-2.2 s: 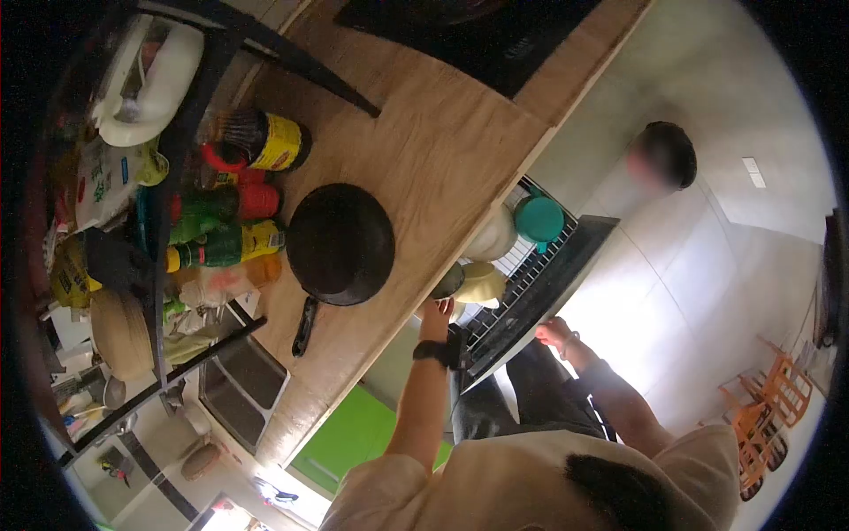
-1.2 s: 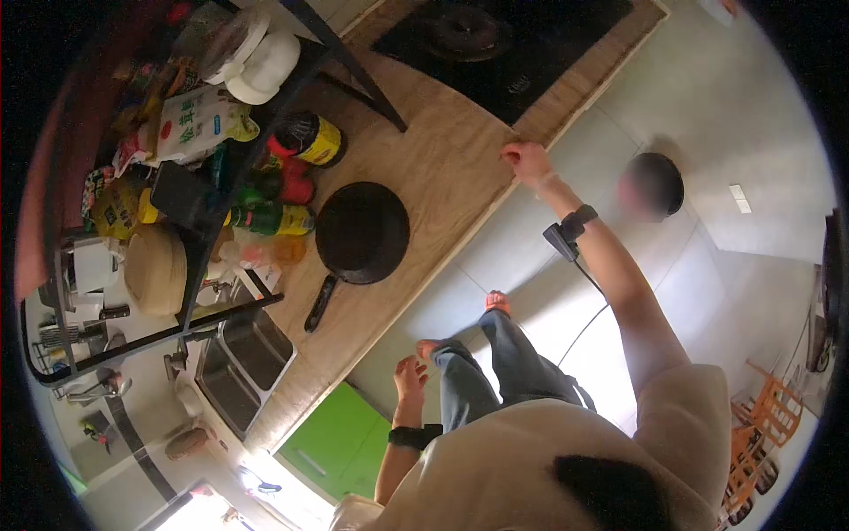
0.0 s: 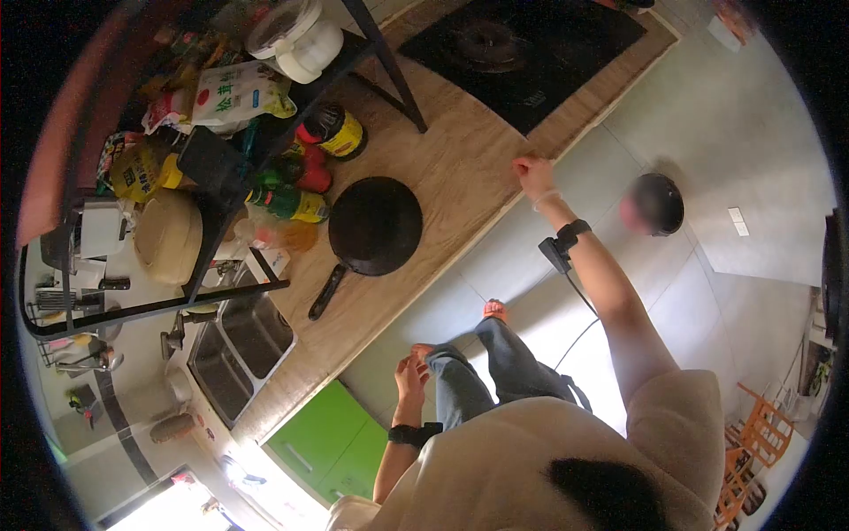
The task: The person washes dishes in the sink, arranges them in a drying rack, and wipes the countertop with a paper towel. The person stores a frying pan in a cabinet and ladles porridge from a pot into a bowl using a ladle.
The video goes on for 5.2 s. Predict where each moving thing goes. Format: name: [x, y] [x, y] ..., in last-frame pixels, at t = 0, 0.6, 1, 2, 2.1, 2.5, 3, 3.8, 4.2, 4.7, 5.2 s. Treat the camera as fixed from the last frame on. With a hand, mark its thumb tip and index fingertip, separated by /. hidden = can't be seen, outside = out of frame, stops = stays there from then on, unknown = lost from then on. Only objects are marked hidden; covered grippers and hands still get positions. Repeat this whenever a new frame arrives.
white paper towel: hidden hidden hidden [729, 27] [729, 27] [723, 36] [625, 93] [502, 162] [483, 189] [489, 183] [450, 160]
left hand: [415, 355]/[416, 356] [410, 360]/[411, 359] [411, 353]/[411, 352] [424, 225]/[425, 228] [442, 206]/[443, 209] [512, 292]/[513, 295] [564, 322]/[560, 327] [573, 387]/[570, 387] [557, 404]/[555, 404] [403, 360]/[403, 358] [331, 300]/[318, 287]
right hand: [519, 166]/[515, 166] [525, 174]/[519, 158] [523, 181]/[519, 163] [694, 66]/[685, 68] [713, 52]/[701, 50] [720, 46]/[714, 41] [616, 111]/[606, 103] [497, 167]/[496, 166] [478, 188]/[478, 186] [488, 180]/[482, 177] [456, 153]/[452, 152]

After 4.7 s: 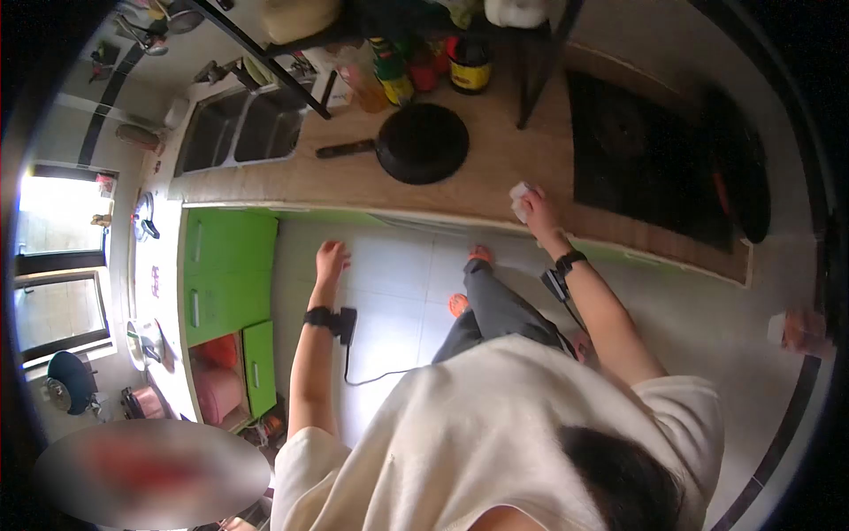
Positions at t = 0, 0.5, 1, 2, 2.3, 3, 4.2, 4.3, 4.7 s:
black frying pan: [422, 143] [424, 147] [365, 151] [180, 229] [183, 263] [180, 209] [176, 158] [171, 158] [166, 162]
white paper towel: [521, 199] [516, 160] [496, 141] [386, 172] [296, 150] [315, 116] [266, 167] [249, 169] [226, 182]
left hand: [342, 243]/[343, 243] [344, 157]/[346, 140] [292, 201]/[290, 192] [217, 283]/[216, 286] [218, 310]/[217, 314] [196, 265]/[193, 268] [171, 209]/[170, 210] [167, 208]/[167, 209] [163, 213]/[163, 213]
right hand: [524, 200]/[522, 194] [524, 163]/[523, 160] [502, 149]/[505, 143] [412, 167]/[413, 166] [315, 148]/[316, 152] [339, 109]/[341, 109] [284, 184]/[294, 176] [268, 188]/[277, 177] [254, 202]/[248, 188]

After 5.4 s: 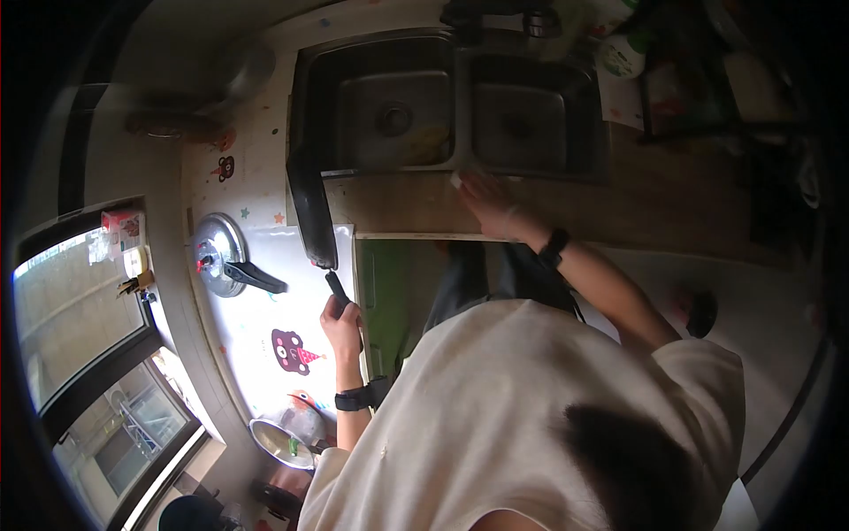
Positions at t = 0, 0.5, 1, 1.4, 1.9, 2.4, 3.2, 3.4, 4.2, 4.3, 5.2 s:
black frying pan: [312, 210] [274, 242] [252, 276] [223, 304] [221, 290] [228, 260] [229, 276] [231, 282] [403, 146] [511, 159] [766, 296]
white paper towel: [458, 181] [400, 186] [370, 167] [334, 257] [354, 130] [372, 173] [323, 185] [377, 179] [578, 179] [607, 213] [699, 323]
left hand: [353, 305]/[352, 310] [328, 328]/[328, 330] [312, 351]/[312, 355] [297, 359]/[296, 359] [290, 345]/[289, 343] [288, 324]/[288, 325] [297, 335]/[296, 337] [300, 346]/[300, 348] [416, 281]/[419, 266] [475, 299]/[477, 289] [741, 315]/[741, 314]
right hand: [482, 223]/[459, 190] [386, 233]/[374, 198] [334, 213]/[333, 199] [314, 280]/[294, 266] [314, 146]/[312, 143] [340, 178]/[333, 181] [286, 196]/[286, 196] [322, 128]/[327, 128] [652, 220]/[652, 212] [679, 269]/[679, 264] [735, 362]/[735, 358]

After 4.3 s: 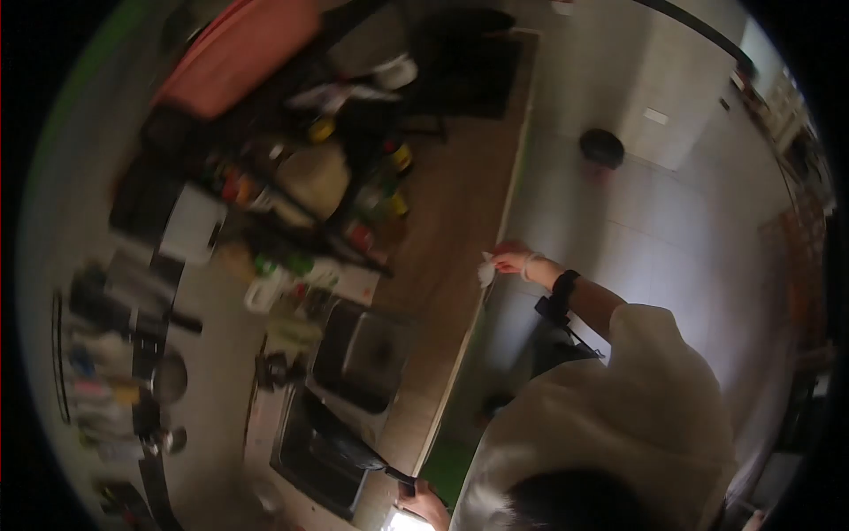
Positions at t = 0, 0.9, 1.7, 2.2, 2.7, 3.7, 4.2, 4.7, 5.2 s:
black frying pan: [341, 431] [540, 103] [595, 83] [597, 106] [540, 108] hidden hidden hidden hidden
white paper towel: [487, 271] [610, 153] [597, 151] [597, 151] [597, 151] [597, 151] hidden hidden hidden
green cabinet door: hidden [516, 150] [516, 150] [529, 157] [546, 216] [557, 209] [523, 142] [515, 145] [515, 145]
left hand: [423, 482]/[421, 476] [556, 148]/[554, 150] [586, 90]/[578, 94] [558, 122]/[546, 118] [598, 179]/[589, 182] [596, 171]/[590, 174] [551, 106]/[538, 106] [562, 160]/[557, 162] [661, 341]/[662, 337]
right hand: [492, 260]/[491, 254] [629, 117]/[626, 118] [606, 94]/[605, 96] [623, 119]/[623, 122] [573, 123]/[566, 119] [552, 127]/[545, 122] [638, 110]/[634, 109] [573, 110]/[571, 109] [571, 188]/[574, 191]

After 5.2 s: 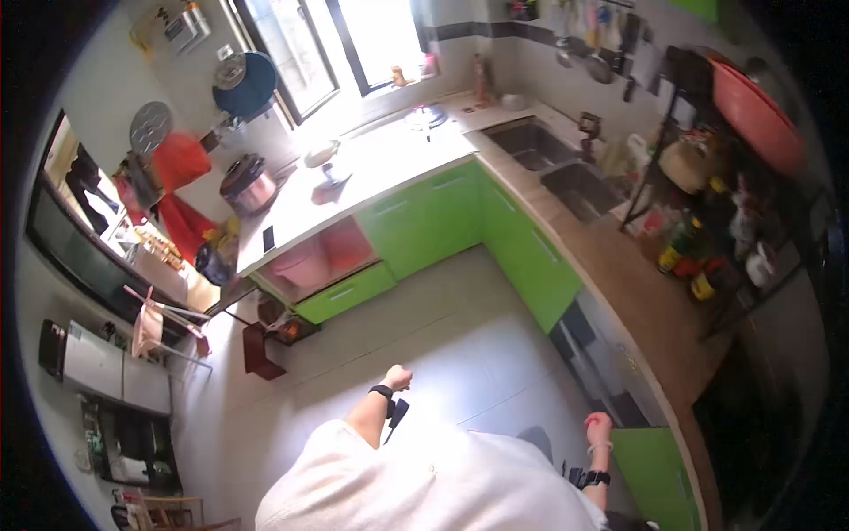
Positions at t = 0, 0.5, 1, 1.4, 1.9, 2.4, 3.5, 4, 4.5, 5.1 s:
dish rack drawer: [600, 365] [600, 365] hidden hidden hidden hidden [616, 364] [589, 380] [567, 405] [575, 415]
metal pressure cooker pot: [322, 161] [322, 161] [322, 161] [326, 165] [339, 158] [392, 151] hidden hidden hidden hidden
left hand: [409, 375]/[409, 380] [392, 329]/[393, 337] [335, 189]/[338, 200] [333, 167]/[334, 172] [335, 169]/[329, 171] [370, 165]/[364, 166] [513, 313]/[510, 310] [546, 331]/[547, 327] [570, 360]/[571, 357] [614, 353]/[615, 361]
right hand: [595, 421]/[590, 421] [547, 257]/[552, 260] [440, 183]/[440, 183] [405, 169]/[407, 170] [426, 191]/[428, 192] [439, 228]/[443, 230] [640, 372]/[633, 366] [600, 387]/[595, 385] [572, 409]/[564, 406] [608, 386]/[604, 395]

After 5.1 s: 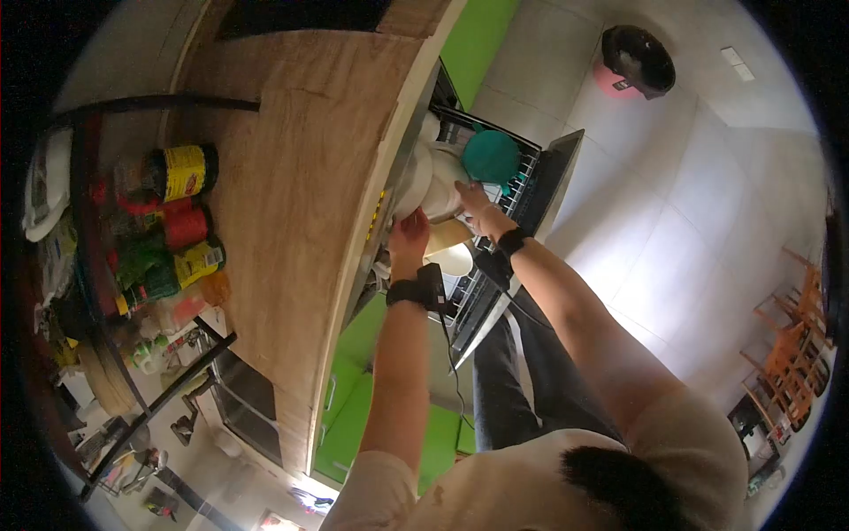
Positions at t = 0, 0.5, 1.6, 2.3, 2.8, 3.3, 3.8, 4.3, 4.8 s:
dish rack drawer: [524, 232] [524, 232] [506, 254] [419, 236] hidden hidden hidden hidden hidden
blue and white patterned bowl: [440, 182] [429, 186] [426, 434] [423, 515] [325, 530] [311, 502] [313, 518] stops
left hand: [392, 214]/[403, 203] [386, 215]/[388, 204] [416, 452]/[405, 427] [441, 519]/[436, 503] [347, 519]/[344, 517] [325, 492]/[330, 492] outside outside outside
right hand: [450, 198]/[461, 185] [451, 179]/[438, 182] [507, 325]/[502, 309] [426, 277]/[427, 270] [348, 404]/[349, 396] [296, 481]/[296, 477] outside outside outside

